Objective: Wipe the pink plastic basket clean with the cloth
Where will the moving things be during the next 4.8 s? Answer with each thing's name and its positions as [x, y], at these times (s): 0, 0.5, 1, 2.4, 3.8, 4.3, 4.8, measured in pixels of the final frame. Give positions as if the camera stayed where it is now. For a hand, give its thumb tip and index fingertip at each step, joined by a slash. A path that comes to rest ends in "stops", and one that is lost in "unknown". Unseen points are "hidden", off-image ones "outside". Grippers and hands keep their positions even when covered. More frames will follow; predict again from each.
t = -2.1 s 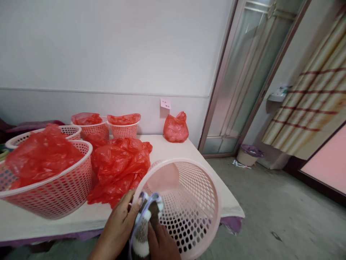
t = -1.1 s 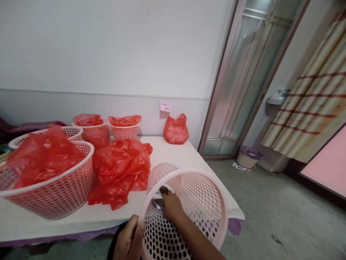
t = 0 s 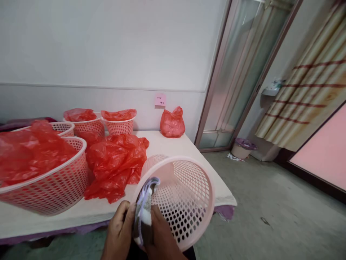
brown and white striped cloth: [145, 213] [159, 190] [149, 225] hidden [160, 193] [156, 231] [147, 210]
left hand: [136, 204]/[136, 218] [139, 208]/[137, 220] [134, 188]/[131, 200] [135, 189]/[136, 192] [145, 198]/[148, 188] [140, 177]/[142, 171] [137, 197]/[138, 193]
right hand: [141, 237]/[136, 209] [162, 191]/[160, 189] [156, 241]/[151, 237] unknown

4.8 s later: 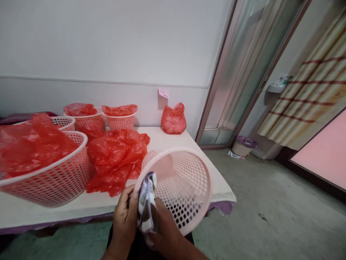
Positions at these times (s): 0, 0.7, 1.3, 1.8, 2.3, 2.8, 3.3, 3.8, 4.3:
pink perforated plastic basket: [174, 190] [172, 195] [178, 186] [171, 200] [171, 202] [172, 203] [170, 205] [171, 203] [165, 201]
brown and white striped cloth: [148, 204] [150, 221] [154, 207] [174, 197] [167, 174] [163, 183] [177, 180] [166, 175] [160, 190]
left hand: [138, 191]/[139, 187] [139, 180]/[141, 174] [143, 188]/[141, 184] [139, 181]/[139, 172] [142, 180]/[142, 171] [141, 188]/[142, 180] [138, 195]/[140, 185] [140, 199]/[141, 188] [130, 186]/[132, 179]
right hand: [143, 229]/[140, 209] [157, 233]/[153, 229] [150, 230]/[147, 209] [181, 207]/[180, 207] [177, 180]/[173, 178] [162, 175]/[157, 179] [179, 175]/[177, 176] [156, 180]/[160, 173] [161, 190]/[156, 186]

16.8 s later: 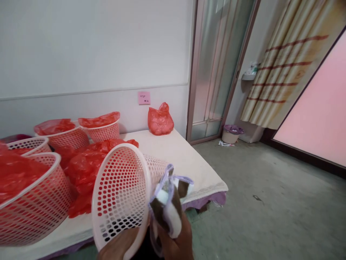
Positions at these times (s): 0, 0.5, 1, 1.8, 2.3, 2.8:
pink perforated plastic basket: hidden [145, 178] [136, 190] [137, 194] [139, 183] [151, 173]
brown and white striped cloth: [169, 204] [141, 220] [162, 209] [177, 199] [171, 194] [150, 227]
right hand: [160, 216]/[160, 200] [130, 243]/[135, 219] [152, 225]/[161, 203] [164, 212]/[170, 192] [167, 207]/[168, 190] [140, 234]/[148, 218]

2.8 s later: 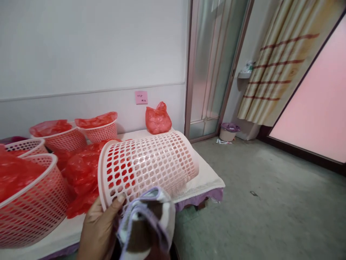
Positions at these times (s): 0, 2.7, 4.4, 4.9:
pink perforated plastic basket: [147, 171] [129, 180] [134, 191] [132, 190]
brown and white striped cloth: [147, 224] [166, 205] [166, 211] [165, 206]
left hand: [126, 192]/[122, 187] [118, 206]/[110, 196] [139, 255]/[142, 222] [135, 237]/[143, 219]
right hand: [137, 231]/[145, 215] [151, 219]/[159, 202] [150, 222]/[153, 209] [153, 218]/[155, 208]

